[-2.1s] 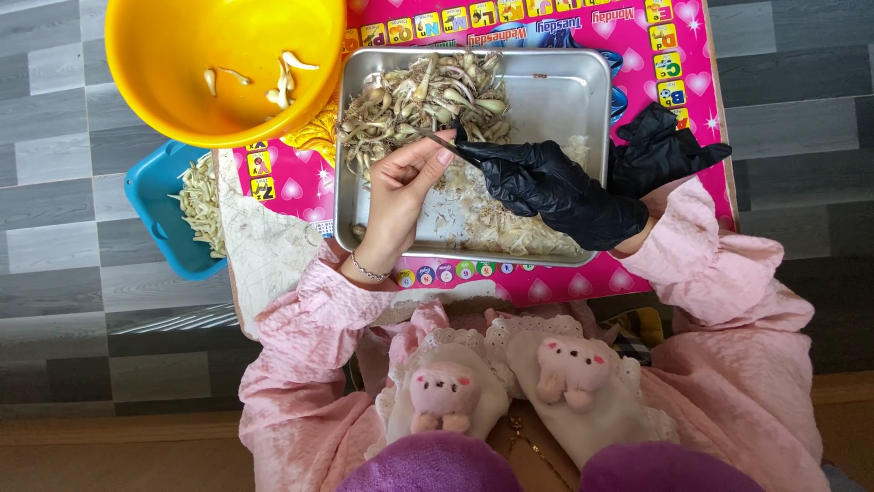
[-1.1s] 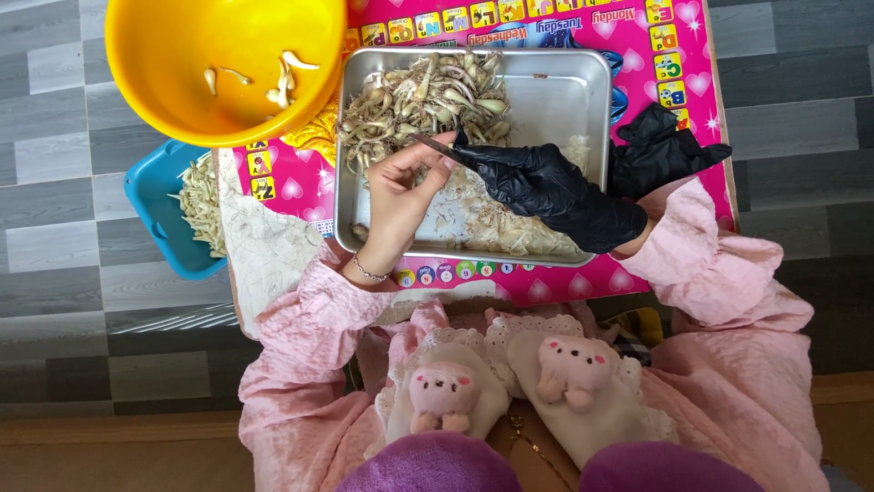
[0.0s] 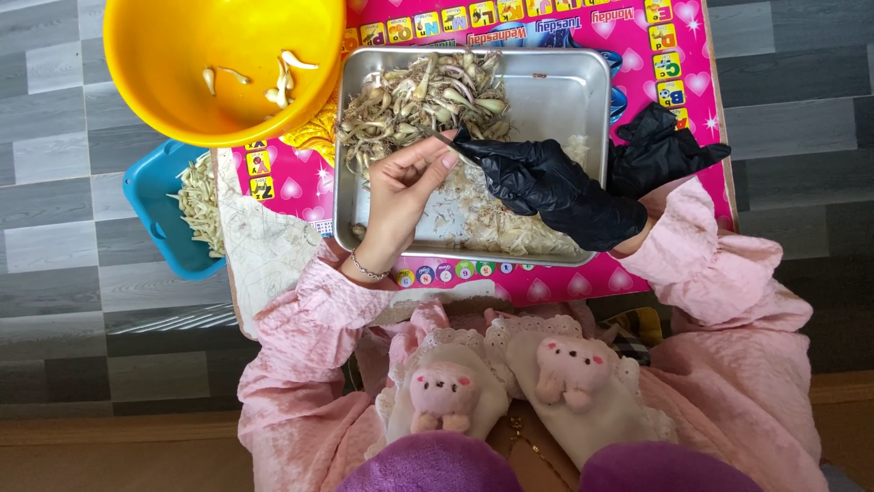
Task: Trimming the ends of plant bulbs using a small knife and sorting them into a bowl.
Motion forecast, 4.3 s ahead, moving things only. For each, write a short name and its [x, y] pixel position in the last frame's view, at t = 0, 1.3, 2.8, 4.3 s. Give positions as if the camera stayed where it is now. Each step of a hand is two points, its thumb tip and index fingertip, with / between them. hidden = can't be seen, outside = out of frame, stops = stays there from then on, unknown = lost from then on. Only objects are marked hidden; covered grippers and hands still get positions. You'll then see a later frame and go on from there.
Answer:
right hand: [489, 164]/[472, 175] [487, 172]/[469, 170] [495, 168]/[474, 167] [492, 161]/[466, 154]

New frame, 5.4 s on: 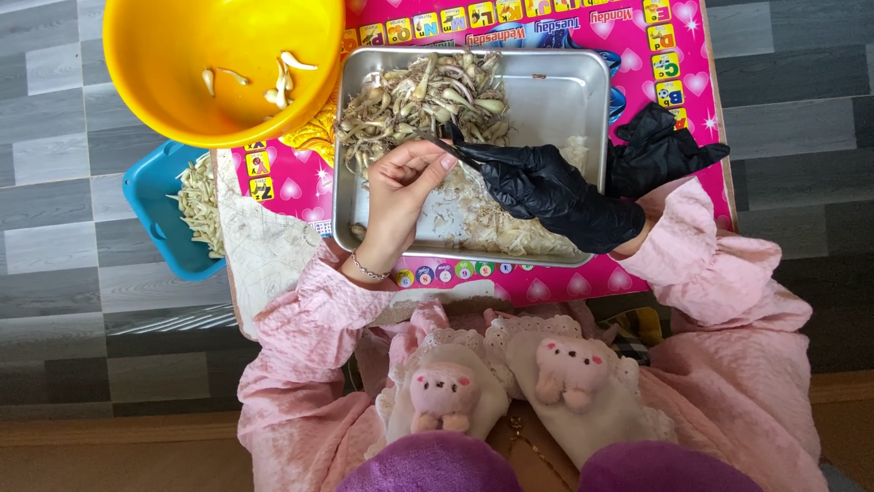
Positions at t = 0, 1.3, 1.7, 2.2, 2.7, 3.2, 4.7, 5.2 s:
small knife: [456, 152] [453, 148] [463, 151] [470, 148] [471, 138] [444, 144] [444, 150] [460, 148]
left hand: [450, 160]/[449, 144] [460, 162]/[460, 139] [455, 161]/[461, 140] [447, 157]/[458, 136] [451, 155]/[462, 136] [458, 160]/[467, 149] [453, 163]/[455, 158] [457, 160]/[457, 151]
right hand: [487, 170]/[466, 173] [492, 163]/[475, 180] [493, 162]/[467, 160] [491, 152]/[487, 190] [496, 155]/[474, 148] [488, 159]/[468, 156] [484, 159]/[460, 166] [490, 164]/[468, 173]

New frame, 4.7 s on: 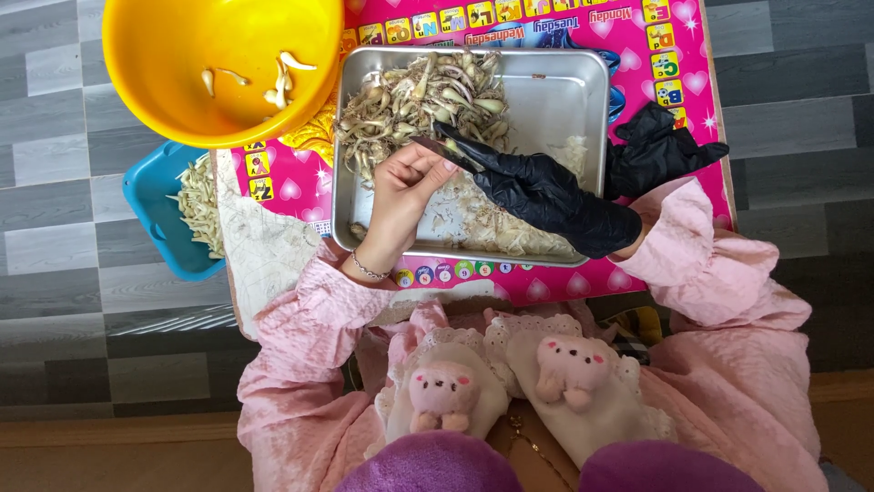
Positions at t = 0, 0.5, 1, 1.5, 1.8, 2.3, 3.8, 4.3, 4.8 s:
small knife: [444, 150] [459, 148] [447, 147] [446, 148] [457, 155] [455, 154] [456, 149] [453, 135] [458, 124]
left hand: [453, 162]/[454, 158] [456, 159]/[457, 151] [457, 164]/[457, 157] [453, 162]/[457, 160] [455, 161]/[457, 157] [455, 159]/[456, 157] [462, 160]/[466, 149] [452, 158]/[458, 144] [452, 156]/[470, 148]
right hand: [483, 159]/[460, 166] [489, 164]/[467, 173] [485, 164]/[463, 175] [485, 169]/[463, 178] [493, 174]/[467, 176] [481, 163]/[488, 190] [488, 170]/[479, 185] [495, 169]/[482, 176] [489, 162]/[472, 164]

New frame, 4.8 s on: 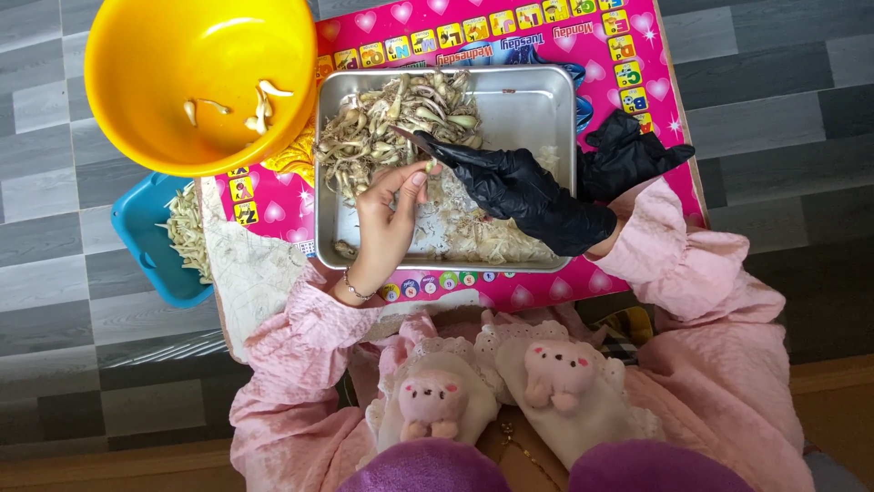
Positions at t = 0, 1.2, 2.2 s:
small knife: [421, 144] [415, 162] [427, 171]
left hand: [419, 173]/[436, 165] [426, 175]/[441, 179] [426, 176]/[445, 187]
right hand: [452, 178]/[438, 180] [448, 179]/[425, 170] [464, 189]/[452, 198]

